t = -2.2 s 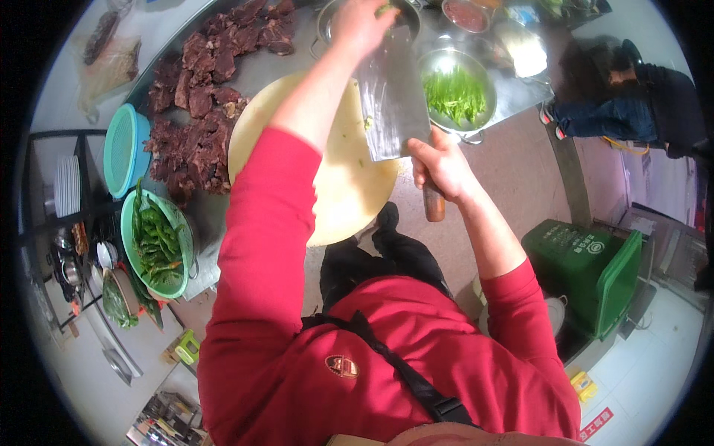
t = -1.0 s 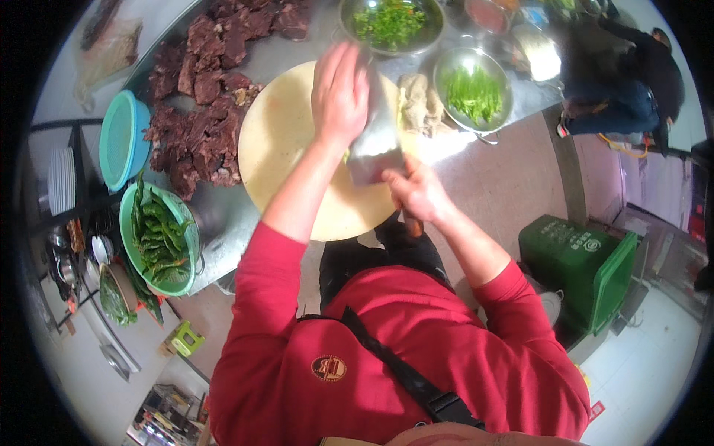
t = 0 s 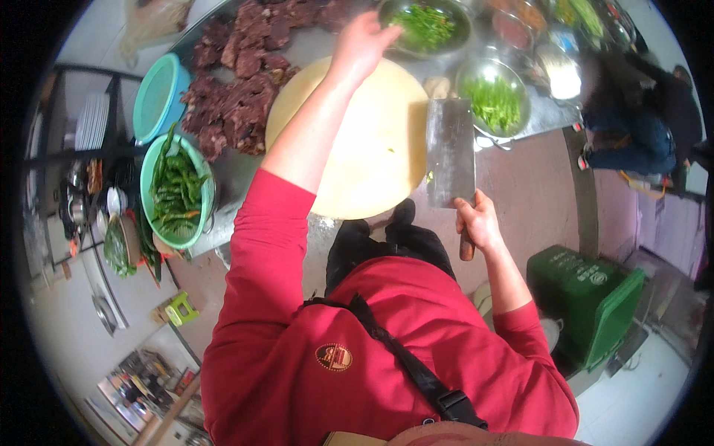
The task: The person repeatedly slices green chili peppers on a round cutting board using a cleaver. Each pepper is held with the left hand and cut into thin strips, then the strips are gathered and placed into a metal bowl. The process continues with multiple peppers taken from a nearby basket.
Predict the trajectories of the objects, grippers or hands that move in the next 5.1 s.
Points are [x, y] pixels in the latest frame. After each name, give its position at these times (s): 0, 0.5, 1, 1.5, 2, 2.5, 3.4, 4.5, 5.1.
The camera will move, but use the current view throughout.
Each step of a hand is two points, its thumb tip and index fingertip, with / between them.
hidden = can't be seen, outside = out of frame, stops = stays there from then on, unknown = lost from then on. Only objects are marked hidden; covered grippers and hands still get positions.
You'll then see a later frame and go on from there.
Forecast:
steel cleaver with wooden handle: [452, 162] [389, 135] [393, 134] [393, 142] [411, 154] [399, 133] [380, 149] [363, 183] [353, 207]
long wrinkled green chili pepper: [162, 157] [162, 157] [163, 152] [297, 115] [322, 147] [334, 143] [343, 132] [338, 136] [335, 135]
left hand: [394, 32]/[375, 18] [209, 185]/[209, 179] [163, 165]/[157, 156] [307, 113]/[314, 115] [326, 154]/[328, 141] [334, 148]/[336, 136] [340, 142]/[340, 130] [314, 184]/[313, 166] [313, 185]/[311, 172]
right hand: [458, 200]/[457, 199] [399, 164]/[403, 164] [397, 168]/[401, 172] [398, 170]/[401, 175] [422, 184]/[422, 189] [413, 157]/[415, 162] [390, 170]/[392, 174] [378, 195]/[382, 202] [379, 226]/[380, 228]

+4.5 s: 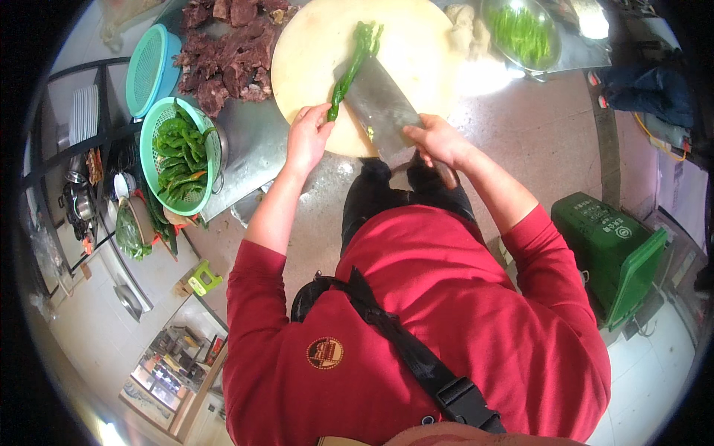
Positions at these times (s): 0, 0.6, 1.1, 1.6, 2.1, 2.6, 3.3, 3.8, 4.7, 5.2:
steel cleaver with wooden handle: [387, 116] [378, 142] [420, 33] [419, 31] [419, 31] [415, 34] [421, 75] [421, 81] [397, 89] [392, 92]
long wrinkled green chili pepper: [353, 70] [349, 70] [358, 55] [349, 75] [351, 67] [343, 61] [341, 77] [333, 77] [332, 73] [335, 72]
left hand: [330, 123]/[328, 104] [329, 125]/[326, 111] [367, 55]/[355, 40] [343, 55]/[344, 43] [347, 53]/[339, 36] [348, 67]/[339, 47] [356, 88]/[362, 72] [368, 87]/[372, 78] [364, 91]/[370, 87] [363, 93]/[367, 89]
right hand: [405, 129]/[409, 136] [408, 162]/[409, 166] [441, 97]/[429, 62] [367, 39]/[369, 35] [373, 43]/[375, 49] [432, 87]/[432, 66] [457, 116]/[455, 107] [467, 115]/[465, 106] [454, 113]/[453, 110] [443, 128]/[445, 125]

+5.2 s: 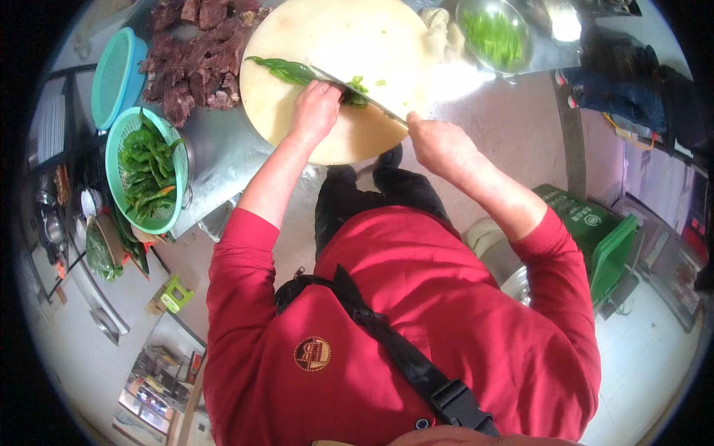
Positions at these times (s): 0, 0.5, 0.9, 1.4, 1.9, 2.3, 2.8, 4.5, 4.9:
steel cleaver with wooden handle: [366, 98] [365, 101] [361, 102] [360, 92] [345, 96] [340, 95] [338, 94] [322, 95] [321, 94]
long wrinkled green chili pepper: [307, 77] [304, 77] [299, 74] [296, 91] stops
left hand: [334, 98]/[338, 94] [334, 99]/[337, 94] [331, 97]/[332, 92] [314, 102]/[316, 94] [313, 102]/[317, 98] [313, 103]/[317, 96] [313, 103]/[319, 93] [291, 103]/[297, 91] [292, 104]/[295, 92]
right hand: [418, 133]/[419, 130] [417, 142]/[415, 138] [400, 140]/[406, 138] [407, 124]/[410, 124] [404, 120]/[405, 117] [401, 125]/[400, 121] [395, 123]/[396, 119] [374, 123]/[376, 119] [373, 122]/[374, 117]

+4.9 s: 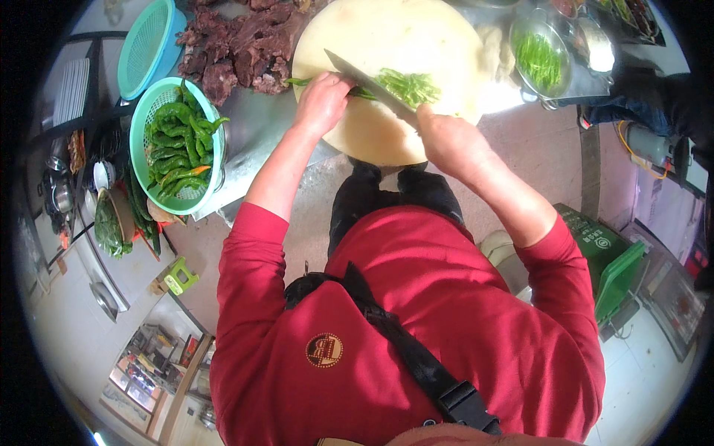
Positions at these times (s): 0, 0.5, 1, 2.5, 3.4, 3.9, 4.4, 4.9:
steel cleaver with wooden handle: [379, 93] [377, 91] [398, 86] [397, 104] [395, 104] [383, 102] [378, 105] [377, 105]
long wrinkled green chili pepper: [345, 88] [343, 88] [356, 92] [369, 97] [357, 95] [358, 97] [360, 100] [362, 102]
left hand: [343, 98]/[348, 87] [345, 99]/[348, 88] [347, 98]/[353, 83] [359, 103]/[362, 96] [344, 97]/[346, 86] [351, 103]/[356, 96] [352, 108]/[357, 104] [352, 109]/[356, 106]
right hand: [429, 129]/[430, 123] [425, 125]/[425, 120] [436, 121]/[443, 118] [444, 143]/[444, 138] [432, 131]/[441, 127] [436, 132]/[437, 127] [430, 135]/[431, 129] [426, 136]/[428, 130]

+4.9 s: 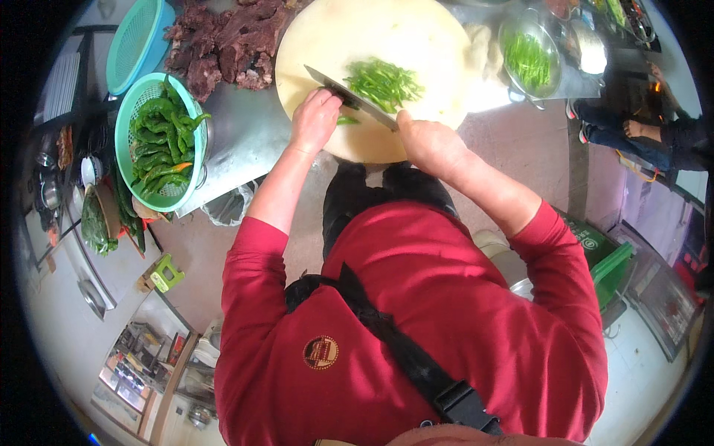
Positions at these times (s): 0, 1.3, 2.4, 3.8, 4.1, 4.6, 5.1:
steel cleaver with wooden handle: [359, 103] [382, 96] [455, 95] [453, 99] [403, 66] stops
long wrinkled green chili pepper: [345, 99] [385, 80] [379, 83] hidden hidden hidden hidden
long smooth green chili pepper: hidden hidden hidden hidden hidden [171, 102] [110, 121]
left hand: [335, 106]/[338, 102] [338, 115]/[339, 110] [356, 85]/[338, 67] [361, 92]/[363, 85] [192, 151]/[189, 144] [158, 108]/[165, 84] [109, 115]/[110, 110]
right hand: [409, 134]/[411, 128] [420, 127]/[429, 125] [473, 126]/[469, 129] [471, 142]/[470, 140] [417, 99]/[420, 102] stops

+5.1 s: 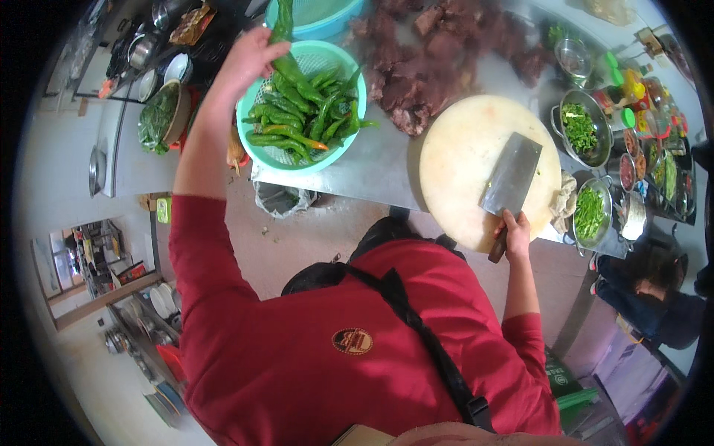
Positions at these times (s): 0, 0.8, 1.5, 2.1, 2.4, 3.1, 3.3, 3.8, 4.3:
steel cleaver with wooden handle: [510, 181] [518, 218] [529, 211] [523, 204] [529, 200] [509, 202] [507, 204] [494, 216] [474, 222]
long smooth green chili pepper: [283, 51] [461, 168] [479, 159] [478, 169] stops
left hand: [290, 46]/[287, 41] [459, 172]/[474, 166] [482, 165]/[480, 151] [485, 169]/[485, 157] [483, 169]/[486, 159] [465, 179]/[470, 168] [457, 184]/[465, 173] [451, 182]/[456, 173] [438, 184]/[442, 175]
right hand: [505, 210]/[505, 216] [515, 249]/[513, 251] [526, 236]/[522, 237] [519, 229]/[517, 232] [524, 225]/[522, 229] [509, 228]/[506, 230] [507, 231]/[503, 233] [497, 240]/[494, 241] [480, 250]/[478, 249]

